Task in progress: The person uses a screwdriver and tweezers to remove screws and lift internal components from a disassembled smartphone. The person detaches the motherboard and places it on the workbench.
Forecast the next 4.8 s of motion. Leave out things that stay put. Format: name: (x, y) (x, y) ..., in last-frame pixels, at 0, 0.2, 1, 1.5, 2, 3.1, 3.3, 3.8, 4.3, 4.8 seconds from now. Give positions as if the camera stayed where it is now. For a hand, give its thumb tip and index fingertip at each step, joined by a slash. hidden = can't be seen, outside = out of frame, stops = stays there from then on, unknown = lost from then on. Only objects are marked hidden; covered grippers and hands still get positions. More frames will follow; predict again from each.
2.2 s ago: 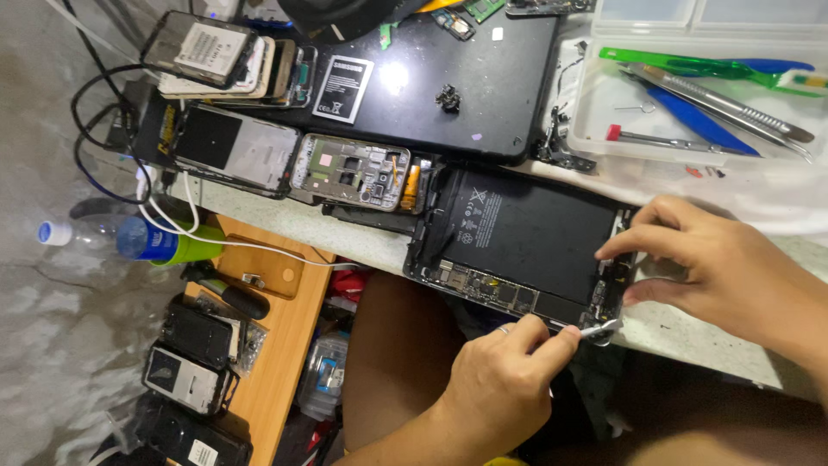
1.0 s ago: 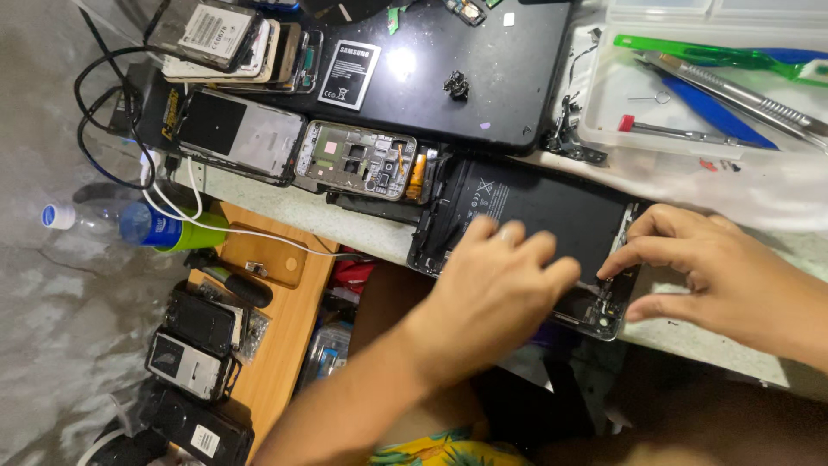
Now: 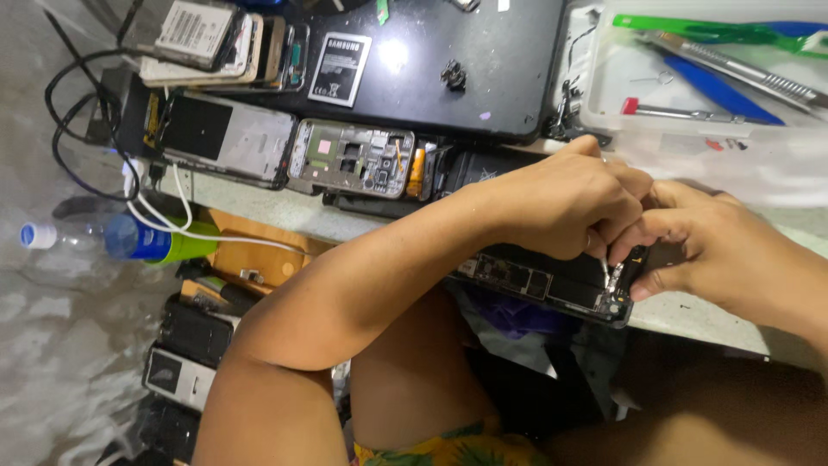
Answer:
silver tweezers: (604, 263) (607, 262) (621, 263) (617, 268) (616, 269) (615, 218) (620, 197) (647, 184) (672, 171) (700, 156)
left hand: (592, 248)/(597, 259) (592, 248)/(599, 259) (611, 255)/(606, 245) (606, 251)/(605, 252) (602, 245)/(611, 254) (601, 203)/(594, 186) (607, 184)/(606, 165) (626, 190)/(599, 194) (741, 74)/(753, 60) (709, 124)/(704, 108)
right hand: (630, 298)/(622, 262) (630, 297)/(625, 259) (630, 299)/(634, 260) (629, 295)/(646, 256) (623, 295)/(645, 253) (636, 293)/(631, 256) (649, 305)/(633, 283) (606, 330)/(630, 296) (623, 330)/(641, 296) (635, 341)/(651, 278)

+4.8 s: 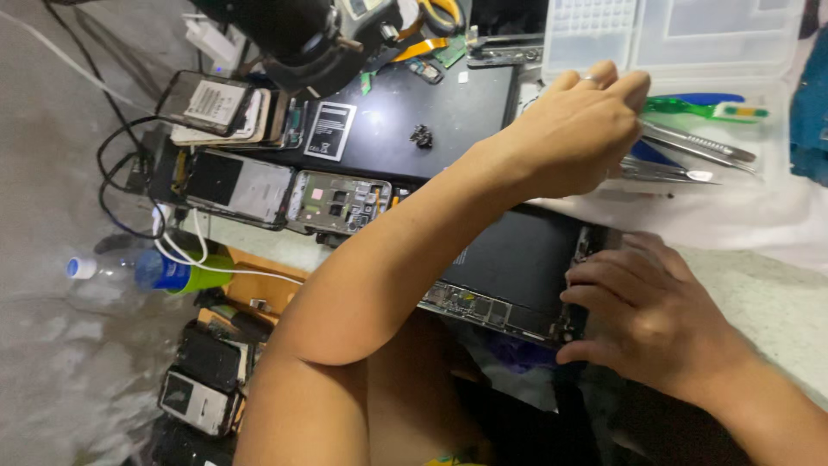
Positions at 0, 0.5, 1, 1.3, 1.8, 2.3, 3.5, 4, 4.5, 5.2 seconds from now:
silver tweezers: (574, 180) (586, 164) stops
red-capped precision screwdriver: (647, 172) (538, 193) hidden hidden hidden hidden hidden hidden hidden hidden
left hand: (615, 163)/(609, 150) (491, 230)/(500, 209) (502, 359)/(509, 350) (510, 358)/(512, 351) (517, 361)/(517, 354) (521, 360)/(515, 355) (528, 361)/(522, 355) (535, 362)/(526, 353) (542, 357)/(533, 348) (532, 356)/(526, 353)
right hand: (564, 355)/(573, 296) (580, 354)/(573, 290) (572, 347)/(574, 286) (570, 346)/(569, 288) (571, 348)/(571, 287) (572, 349)/(569, 290) (571, 353)/(558, 315) (571, 353)/(560, 315) (570, 352)/(561, 290) (574, 347)/(569, 292)

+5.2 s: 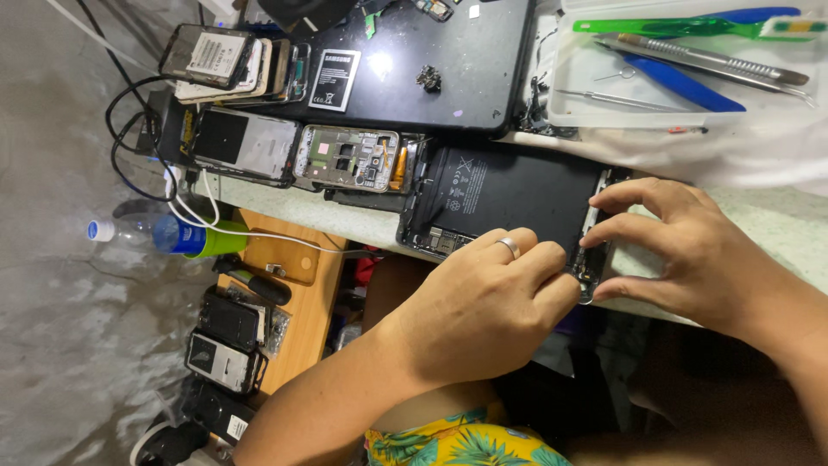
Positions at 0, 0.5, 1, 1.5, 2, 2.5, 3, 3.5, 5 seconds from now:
red-capped precision screwdriver: hidden hidden hidden hidden (529, 304) (517, 311) (518, 298) (506, 308) (521, 293)
left hand: (552, 306)/(545, 303) (553, 306)/(547, 303) (561, 306)/(555, 301) (559, 322)/(553, 310) (513, 334)/(503, 335) (508, 330)/(494, 327) (509, 317)/(495, 316) (499, 327)/(485, 322) (515, 314)/(490, 338)

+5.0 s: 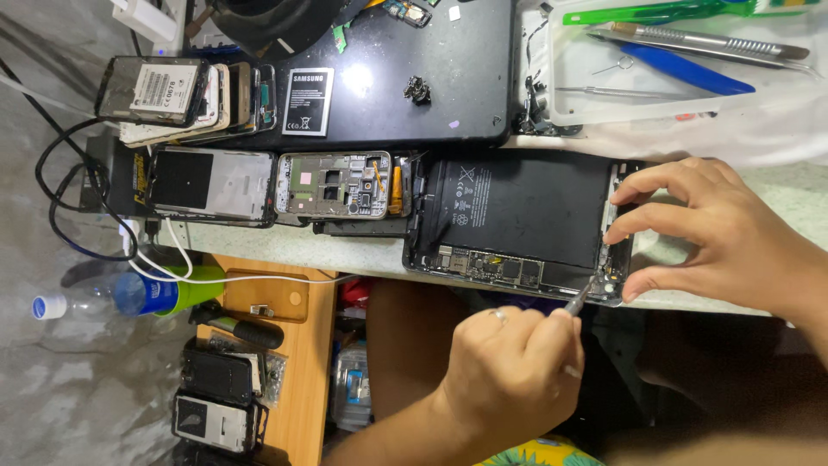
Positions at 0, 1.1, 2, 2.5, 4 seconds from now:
red-capped precision screwdriver: (576, 302) hidden hidden hidden (537, 242)
left hand: (572, 324)/(554, 354) (671, 275)/(648, 273) (638, 290)/(644, 281) (638, 289)/(647, 282) (558, 246)/(542, 241)
right hand: (630, 299)/(620, 241) (650, 254)/(624, 223) (653, 252)/(627, 227) (651, 258)/(628, 228) (626, 296)/(614, 240)

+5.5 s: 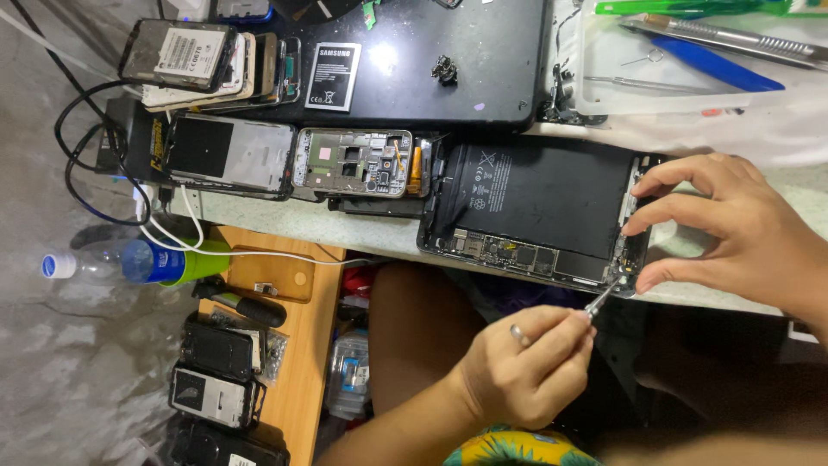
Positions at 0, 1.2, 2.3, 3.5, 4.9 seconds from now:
silver tweezers: (644, 85) (644, 85) hidden hidden (582, 342)
red-capped precision screwdriver: (595, 307) (593, 306) (577, 318) hidden (650, 69)
left hand: (583, 340)/(582, 336) (589, 340)/(585, 339) (586, 348)/(579, 352) (689, 49)/(686, 61) (603, 340)/(592, 331)
right hand: (643, 290)/(636, 230) (646, 289)/(637, 227) (644, 293)/(636, 235) (666, 276)/(651, 235) (649, 278)/(639, 239)

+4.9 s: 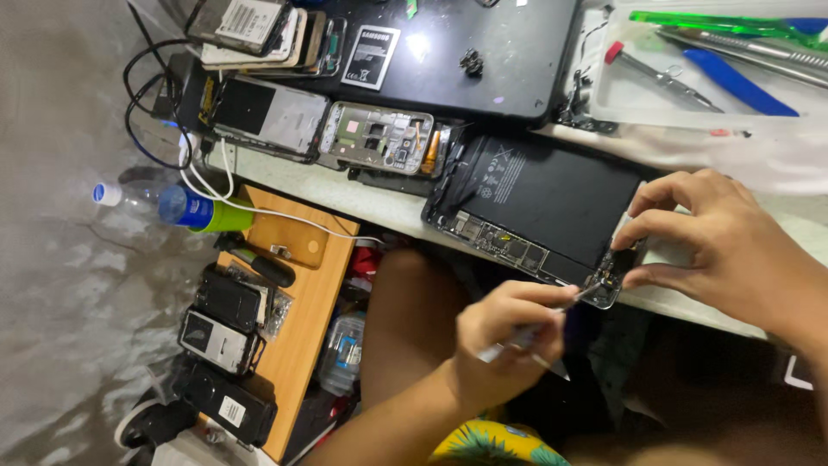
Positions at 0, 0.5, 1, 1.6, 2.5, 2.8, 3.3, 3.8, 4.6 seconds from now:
opened black tablet: (541, 215) (541, 215) (541, 215) (541, 215) (541, 215) (541, 215) (541, 215) (558, 218) (659, 272)
silver tweezers: (543, 324) (575, 326) (580, 312) (579, 303) (579, 296) (577, 299) (581, 294) (577, 337) (474, 288)
left hand: (565, 327)/(555, 314) (573, 356)/(569, 353) (590, 353)/(574, 367) (599, 352)/(581, 370) (603, 347)/(582, 364) (600, 348)/(581, 369) (599, 333)/(576, 358) (577, 360)/(575, 361) (496, 273)/(472, 248)
right hand: (630, 284)/(626, 243) (619, 285)/(619, 242) (619, 283)/(619, 240) (616, 282)/(620, 243) (621, 282)/(626, 241) (622, 282)/(627, 245) (626, 280)/(632, 247) (622, 304)/(626, 265) (564, 407)/(568, 338)

